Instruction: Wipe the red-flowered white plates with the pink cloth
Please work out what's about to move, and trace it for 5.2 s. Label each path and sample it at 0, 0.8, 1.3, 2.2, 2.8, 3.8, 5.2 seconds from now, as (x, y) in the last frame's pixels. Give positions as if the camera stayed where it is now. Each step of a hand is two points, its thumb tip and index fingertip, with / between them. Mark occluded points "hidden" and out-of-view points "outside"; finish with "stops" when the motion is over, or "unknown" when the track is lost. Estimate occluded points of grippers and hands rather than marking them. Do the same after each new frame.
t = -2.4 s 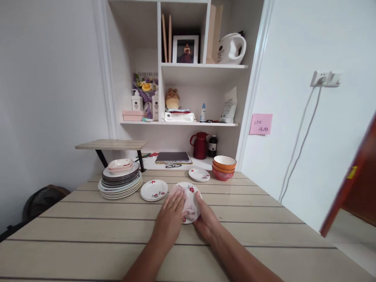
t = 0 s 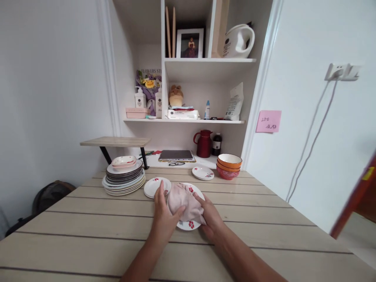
red-flowered white plate: (187, 206) (184, 210) (179, 211) (181, 211) (181, 209) (172, 200) (184, 214)
pink cloth: (186, 204) (188, 209) (185, 215) (182, 211) (179, 208) (179, 205) (181, 196)
left hand: (180, 204)/(162, 183) (181, 205)/(187, 198) (171, 197)/(182, 192) (178, 201)/(186, 196) (174, 197)/(185, 194) (167, 194)/(176, 187) (172, 196)/(188, 198)
right hand: (191, 193)/(190, 191) (189, 194)/(186, 191) (183, 218)/(176, 201) (181, 213)/(175, 203) (182, 212)/(176, 202) (185, 211)/(179, 202) (186, 202)/(181, 192)

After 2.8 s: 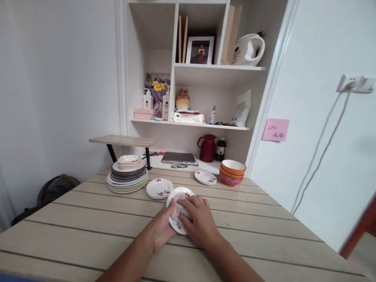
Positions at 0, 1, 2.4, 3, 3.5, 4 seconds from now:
red-flowered white plate: (183, 211) (174, 201) (186, 217) (185, 221) (190, 212) (189, 203)
pink cloth: (180, 210) (181, 207) (184, 198) (190, 219) (196, 203) hidden
left hand: (176, 198)/(187, 197) (170, 195)/(178, 189) (175, 198)/(190, 201) (177, 200)/(193, 208) (184, 213)/(191, 199) (186, 205)/(188, 194)
right hand: (184, 214)/(178, 204) (186, 214)/(181, 204) (188, 204)/(183, 194) (187, 214)/(184, 205) (194, 196)/(196, 196) unknown

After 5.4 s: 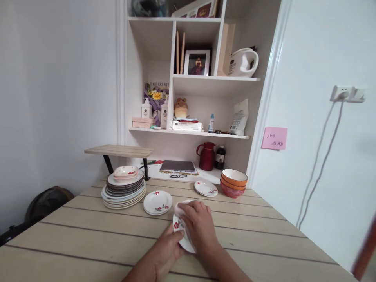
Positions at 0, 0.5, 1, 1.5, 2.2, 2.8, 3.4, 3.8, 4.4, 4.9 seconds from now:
red-flowered white plate: (188, 226) (185, 223) (186, 224) (186, 224) (187, 222) (182, 217) (182, 214) (186, 219) stops
pink cloth: (180, 210) (185, 206) (187, 207) (186, 217) (194, 216) (184, 213) (184, 224) (188, 228) (191, 228) (193, 228)
left hand: (187, 229)/(188, 213) (185, 228)/(185, 212) (185, 228)/(184, 212) (186, 228)/(186, 213) (185, 227)/(187, 214) (180, 219)/(182, 209) (176, 214)/(181, 208) (180, 217)/(176, 207) (175, 221)/(176, 203) (192, 236)/(199, 219)
right hand: (186, 216)/(178, 207) (188, 214)/(182, 206) (190, 214)/(185, 206) (185, 215)/(181, 207) (192, 208)/(191, 204) (185, 218)/(182, 209) (205, 201)/(194, 204) (192, 217)/(188, 215) unknown

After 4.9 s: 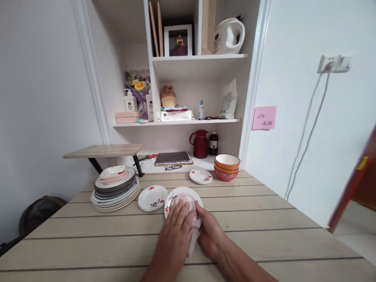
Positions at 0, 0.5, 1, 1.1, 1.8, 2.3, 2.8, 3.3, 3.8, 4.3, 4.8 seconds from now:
red-flowered white plate: (184, 209) (183, 210) (185, 208) (186, 205) (186, 205) (186, 209) (187, 209) (190, 210) (189, 215) (185, 220) (185, 221)
pink cloth: (189, 219) (190, 222) (189, 214) (194, 213) (192, 211) (181, 212) (181, 211) (179, 203) (187, 208) (192, 222) (192, 225)
left hand: (189, 227)/(195, 210) (186, 222)/(193, 206) (181, 215)/(188, 199) (186, 218)/(194, 203) (188, 220)/(193, 202) (179, 212)/(182, 194) (161, 198)/(156, 188) (175, 211)/(163, 189) (181, 212)/(180, 204) (177, 205)/(182, 196) (182, 212)/(190, 205)
right hand: (194, 202)/(185, 205) (193, 202)/(186, 204) (196, 201)/(187, 202) (196, 200)/(186, 202) (195, 201)/(188, 201) (194, 202)/(188, 200) (195, 203)/(190, 203) (195, 200)/(193, 200) (192, 205)/(189, 202) (190, 205)/(187, 204) (194, 211)/(193, 203)

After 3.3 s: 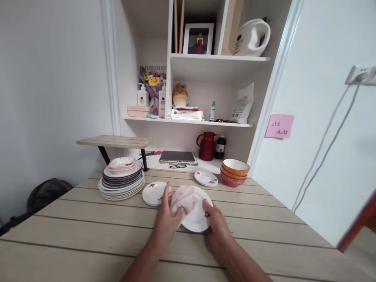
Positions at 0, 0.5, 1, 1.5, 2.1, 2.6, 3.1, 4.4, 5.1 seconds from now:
red-flowered white plate: (194, 209) (193, 214) (189, 218) (189, 219) (188, 217) (182, 213) (187, 218) (186, 214) (183, 213)
pink cloth: (184, 201) (192, 206) (196, 221) (196, 225) (194, 227) (190, 209) (185, 200) (192, 205) (189, 208)
left hand: (179, 208)/(168, 185) (186, 210)/(185, 202) (183, 202)/(187, 194) (187, 210)/(196, 204) (182, 207)/(192, 206) (176, 203)/(187, 198) (179, 206)/(190, 202) (179, 204)/(189, 201) (176, 203)/(186, 198)
right hand: (201, 200)/(198, 200) (197, 205)/(194, 201) (196, 204)/(192, 203) (198, 211)/(198, 203) (201, 222)/(193, 194) (196, 211)/(190, 200) (191, 202)/(186, 195) (199, 208)/(190, 198) (194, 210)/(190, 202)

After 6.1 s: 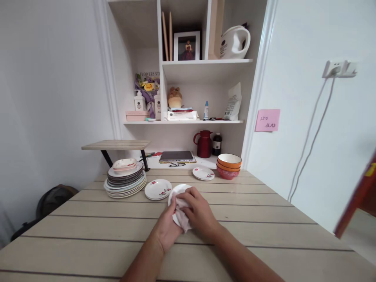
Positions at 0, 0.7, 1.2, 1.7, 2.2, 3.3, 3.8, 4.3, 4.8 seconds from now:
red-flowered white plate: (183, 206) (188, 213) (175, 199) (187, 211) (181, 205) (169, 200) (184, 209) (186, 211) (180, 208)
pink cloth: (182, 212) (186, 209) (186, 208) (186, 205) (181, 209) (185, 208) (188, 203) (182, 207) (181, 214)
left hand: (178, 197)/(186, 196) (182, 200)/(189, 197) (171, 195)/(178, 188) (180, 199)/(189, 196) (175, 197)/(184, 194) (159, 195)/(170, 186) (171, 195)/(184, 192) stops
right hand: (188, 207)/(178, 198) (189, 202)/(180, 192) (188, 202)/(180, 194) (189, 200)/(181, 192) (185, 205)/(177, 197) (190, 205)/(182, 197) (192, 200)/(185, 192) (185, 205)/(176, 198) (184, 213)/(174, 207)

